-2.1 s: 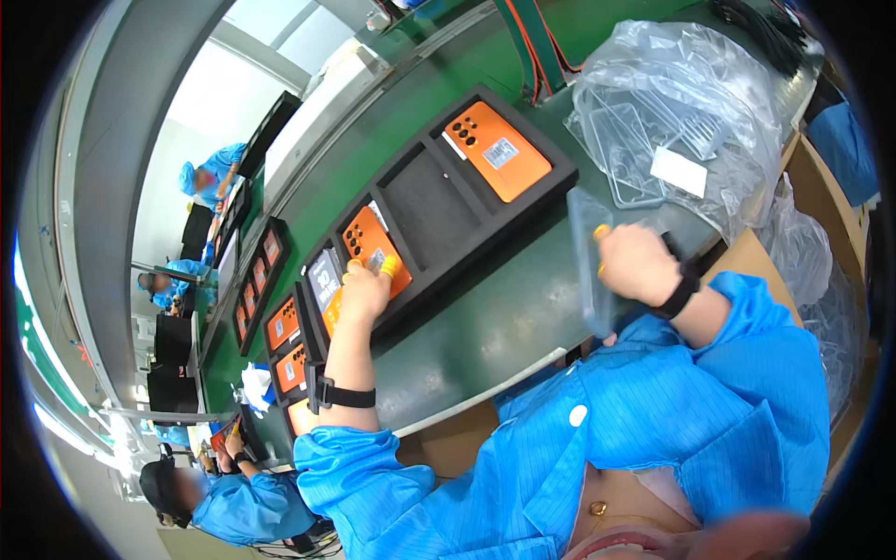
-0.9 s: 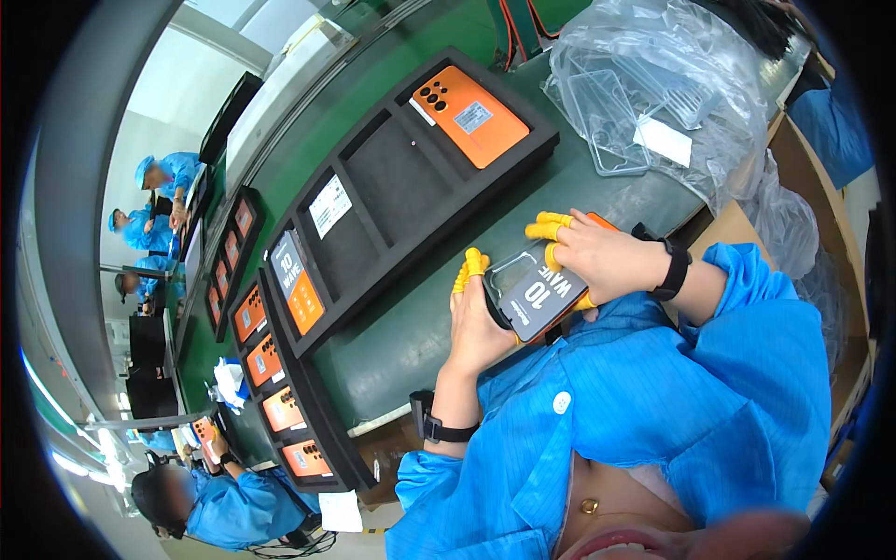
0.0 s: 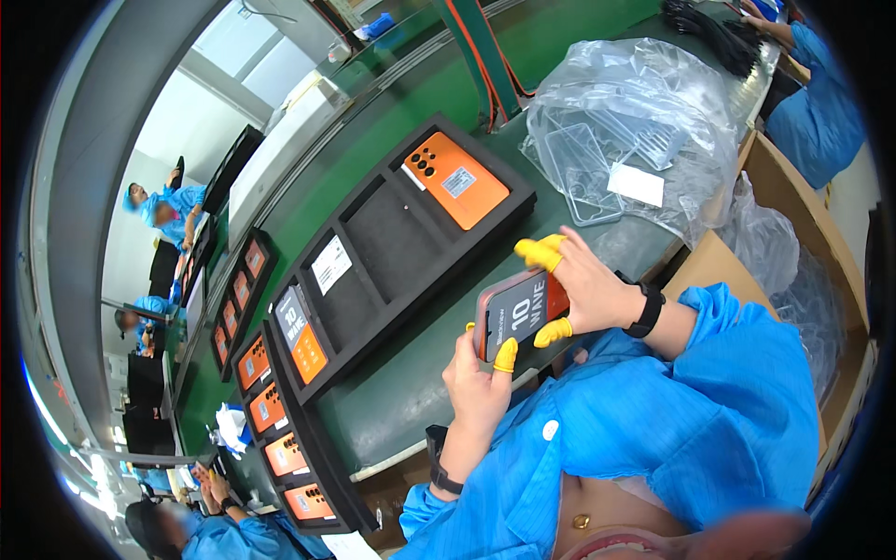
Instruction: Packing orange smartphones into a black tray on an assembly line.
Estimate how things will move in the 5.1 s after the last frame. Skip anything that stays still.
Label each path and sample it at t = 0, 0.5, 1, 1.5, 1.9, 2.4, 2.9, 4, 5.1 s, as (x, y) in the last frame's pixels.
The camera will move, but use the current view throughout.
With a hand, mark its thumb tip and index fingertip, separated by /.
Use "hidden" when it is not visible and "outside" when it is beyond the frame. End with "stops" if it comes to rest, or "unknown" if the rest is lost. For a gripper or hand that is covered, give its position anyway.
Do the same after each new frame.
orange smartphone: (522, 309) (502, 311) (498, 278) (480, 286) (385, 262) (341, 289) stops
orange smartphone: (456, 179) (456, 179) (456, 179) (456, 179) (456, 179) (456, 179) (457, 172) (449, 177) (521, 318)
clear phone case: (522, 309) (504, 310) (500, 278) (482, 285) (386, 262) hidden hidden hidden hidden
clear phone case: (582, 174) (582, 174) (582, 174) (582, 174) (582, 174) (580, 162) (560, 260) (555, 294) (520, 318)
left hand: (510, 341)/(482, 326) (491, 328)/(471, 320) (551, 355)/(526, 309) (517, 342)/(504, 327) (408, 332)/(422, 327) (337, 329)/(317, 336) (477, 195)/(441, 192) (429, 177)/(428, 185) (530, 376)/(482, 327)
right hand: (539, 343)/(523, 250) (509, 309)/(498, 258) (525, 306)/(519, 285) (509, 311)/(501, 286) (540, 236)/(545, 189) (578, 163)/(574, 147) (500, 326)/(477, 307) (533, 220)/(524, 198) (547, 334)/(527, 259)

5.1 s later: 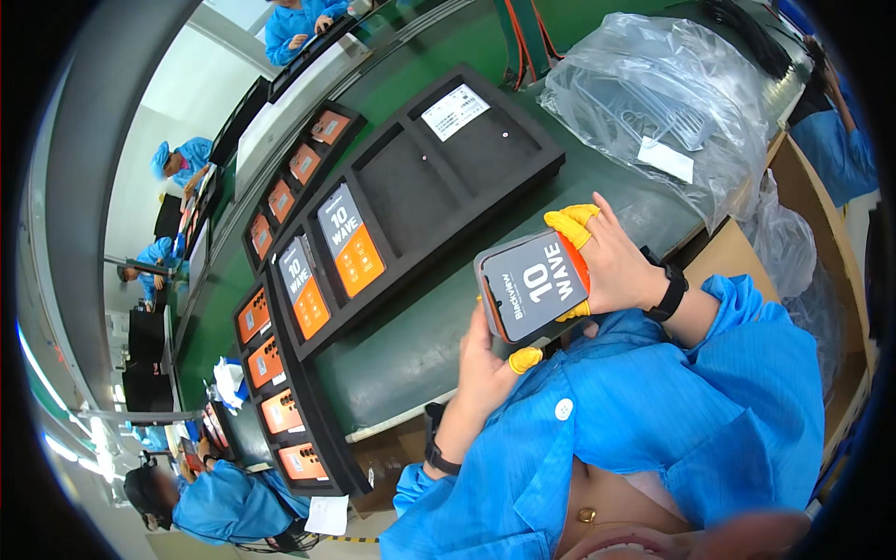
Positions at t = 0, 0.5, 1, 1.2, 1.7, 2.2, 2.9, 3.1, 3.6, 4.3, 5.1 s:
orange smartphone: (538, 284) (541, 281) (479, 251) (437, 156) (476, 179) (476, 179) (476, 179) hidden hidden hidden hidden
black foam tray: (294, 182) (294, 182) (294, 182) (294, 182) (294, 182) (322, 150) (319, 185) (371, 213) stops
orange smartphone: (260, 235) (260, 235) (260, 235) (260, 235) (260, 235) (278, 203) (228, 253) (284, 279) (289, 274) (279, 280) (493, 261)
orange smartphone: (281, 200) (281, 200) (281, 200) (281, 200) (281, 200) (306, 167) (285, 209) (339, 236) stops
orange smartphone: (304, 164) (304, 164) (304, 164) (304, 164) (304, 164) (321, 133) (336, 149) (402, 183) (394, 184) stops
orange smartphone: (329, 127) (329, 127) (329, 127) (329, 127) (329, 127) (358, 95) (403, 84) (470, 122) (463, 127) stops
clear phone case: (538, 284) (541, 281) (478, 252) (436, 156) hidden hidden hidden hidden hidden hidden hidden
clear phone case: hidden hidden hidden hidden hidden hidden hidden hidden (644, 139) (528, 285) (576, 244)
left hand: (543, 346)/(496, 290) (509, 310)/(494, 295) (523, 308)/(521, 294) (472, 302)/(459, 282) (249, 254)/(237, 257) (288, 238)/(295, 241) (235, 323)/(242, 323) (284, 337)/(283, 334) (302, 297)/(279, 303) (259, 289)/(267, 288) (502, 313)/(496, 297)
right hand: (562, 304)/(549, 223) (561, 281)/(559, 251) (501, 270)/(500, 246) (449, 159)/(455, 157) (440, 91)/(440, 60) (389, 89)/(408, 86) (486, 68)/(506, 87) (530, 144)/(557, 133) (636, 152)/(637, 137) (493, 329)/(470, 302) (518, 261)/(510, 250)

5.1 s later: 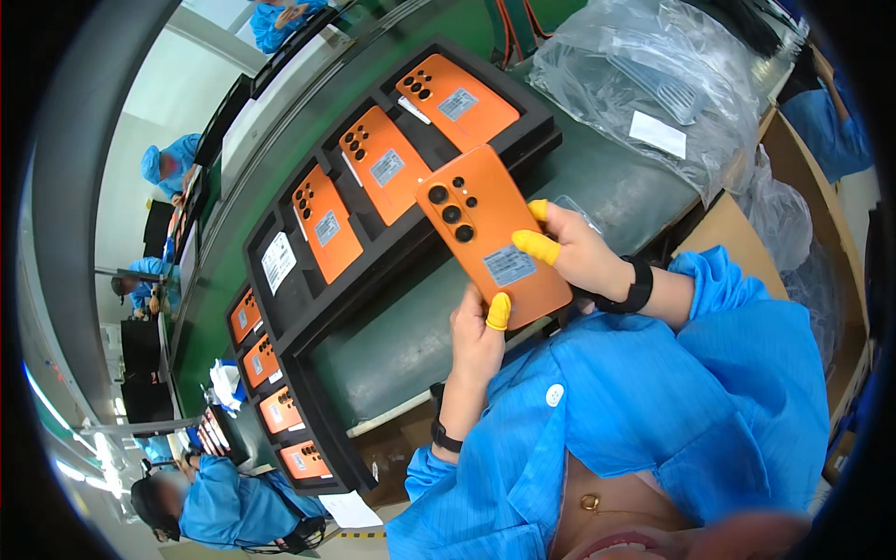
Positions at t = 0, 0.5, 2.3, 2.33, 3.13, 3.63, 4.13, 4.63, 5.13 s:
orange smartphone: (493, 238) (526, 266) (463, 338) (461, 329) (272, 280) (275, 266) stops
orange smartphone: (326, 224) (326, 224) (326, 224) (326, 224) (326, 224) (329, 210) (315, 219) (498, 238) (567, 269)
clear phone case: (577, 218) (511, 270) (462, 337) (461, 328) (273, 279) hidden hidden hidden hidden
clear phone case: hidden hidden hidden hidden (632, 82) (646, 53) (547, 238) (597, 229) (552, 247)
left hand: (504, 293)/(495, 277) (523, 319)/(449, 268) (487, 328)/(476, 306) (482, 331)/(470, 310) (264, 307)/(243, 309) (338, 238)/(305, 234) (298, 229)/(303, 230) (451, 284)/(439, 261) (546, 319)/(488, 258)
right hand: (518, 237)/(509, 227) (562, 282)/(541, 253) (476, 339)/(474, 299) (484, 329)/(479, 285) (657, 95)/(656, 76) (672, 74)/(665, 69) (543, 328)/(538, 320) (514, 261)/(498, 228) (592, 276)/(575, 268)

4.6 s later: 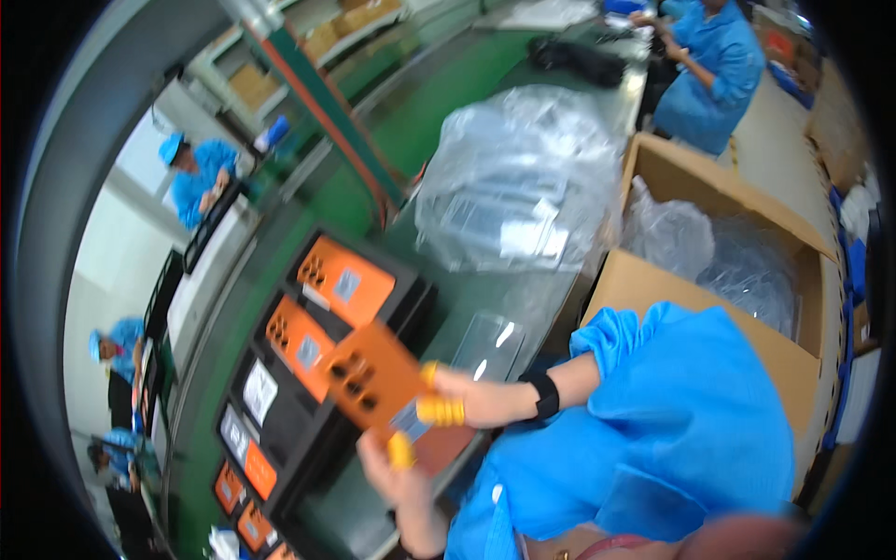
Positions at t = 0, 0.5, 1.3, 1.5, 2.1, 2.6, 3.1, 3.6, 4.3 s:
orange smartphone: (396, 398) (465, 397) (412, 418) (403, 419) (388, 411) (279, 406) (265, 402) (255, 397) (255, 397)
orange smartphone: (302, 346) (302, 346) (302, 346) (302, 346) (302, 346) (302, 346) (302, 346) (308, 345) (295, 377)
clear phone case: (486, 353) (464, 375) (432, 411) (422, 412) (408, 402) (279, 407) (266, 401) hidden hidden
clear phone case: hidden hidden hidden hidden hidden hidden (504, 223) (493, 273) (470, 354)
left hand: (385, 436)/(371, 420) (487, 432)/(416, 401) (456, 444)/(404, 426) (432, 438)/(405, 430) (477, 444)/(459, 423) (323, 451)/(317, 441) (267, 431)/(275, 442) (328, 363)/(289, 360) (286, 386)/(281, 375)
right hand: (423, 406)/(407, 381) (504, 387)/(485, 388) (461, 421)/(417, 361) (457, 433)/(416, 362) (422, 428)/(395, 395) (454, 335)/(438, 272) (523, 234)/(519, 212) (519, 338)/(516, 330) (423, 364)/(403, 334)

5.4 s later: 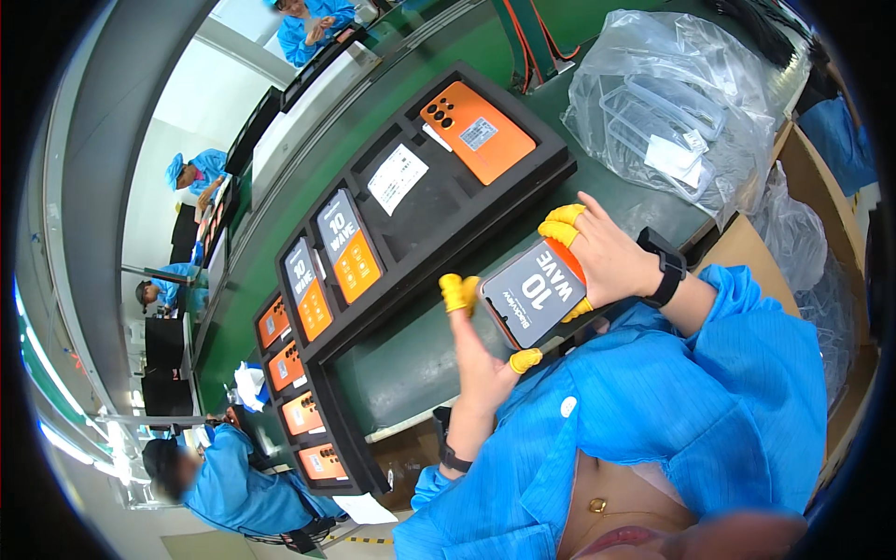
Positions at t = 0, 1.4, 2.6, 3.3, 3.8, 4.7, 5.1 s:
orange smartphone: (538, 290) (366, 265) (386, 184) (407, 190) stops
orange smartphone: (477, 132) (477, 132) (477, 132) (479, 133) (467, 128) (532, 240) (553, 268)
clear phone case: (532, 297) (367, 266) (386, 185) hidden hidden hidden hidden
clear phone case: hidden hidden (631, 125) (640, 118) (603, 170) (533, 272) (540, 258)
left hand: (548, 350)/(467, 290) (419, 312)/(412, 296) (426, 167)/(412, 163) (459, 150)/(425, 142) (441, 113)/(444, 118) (527, 302)/(487, 265) (536, 310)/(493, 264)
right hand: (568, 308)/(547, 233) (404, 273)/(385, 246) (649, 156)/(648, 141) (662, 138)/(668, 129) (624, 212)/(619, 213) (563, 257)/(562, 236) (594, 273)/(578, 256)

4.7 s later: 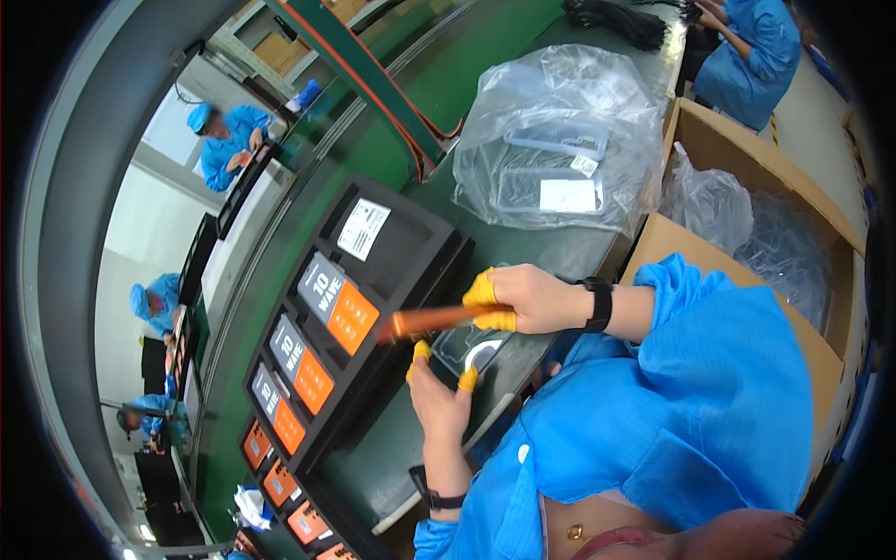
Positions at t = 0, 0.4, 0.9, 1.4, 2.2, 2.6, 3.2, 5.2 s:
orange smartphone: (445, 321) (481, 335) (482, 350) (453, 361) (467, 375) (455, 353) (427, 345) (339, 294)
clear phone case: (469, 343) (473, 329) (483, 363) (461, 359) (482, 363) (469, 343) (440, 335) hidden
left hand: (471, 371)/(427, 349) (484, 376)/(432, 346) (494, 394)/(415, 369) (459, 385)/(439, 374) (467, 399)/(450, 376) (509, 384)/(496, 367) (477, 374)/(468, 364) outside
right hand: (481, 325)/(475, 307) (523, 326)/(503, 316) (526, 356)/(478, 309) (500, 368)/(459, 306) (503, 353)/(496, 325) (473, 372)/(458, 349) (444, 359)/(433, 327) (450, 480)/(411, 465)

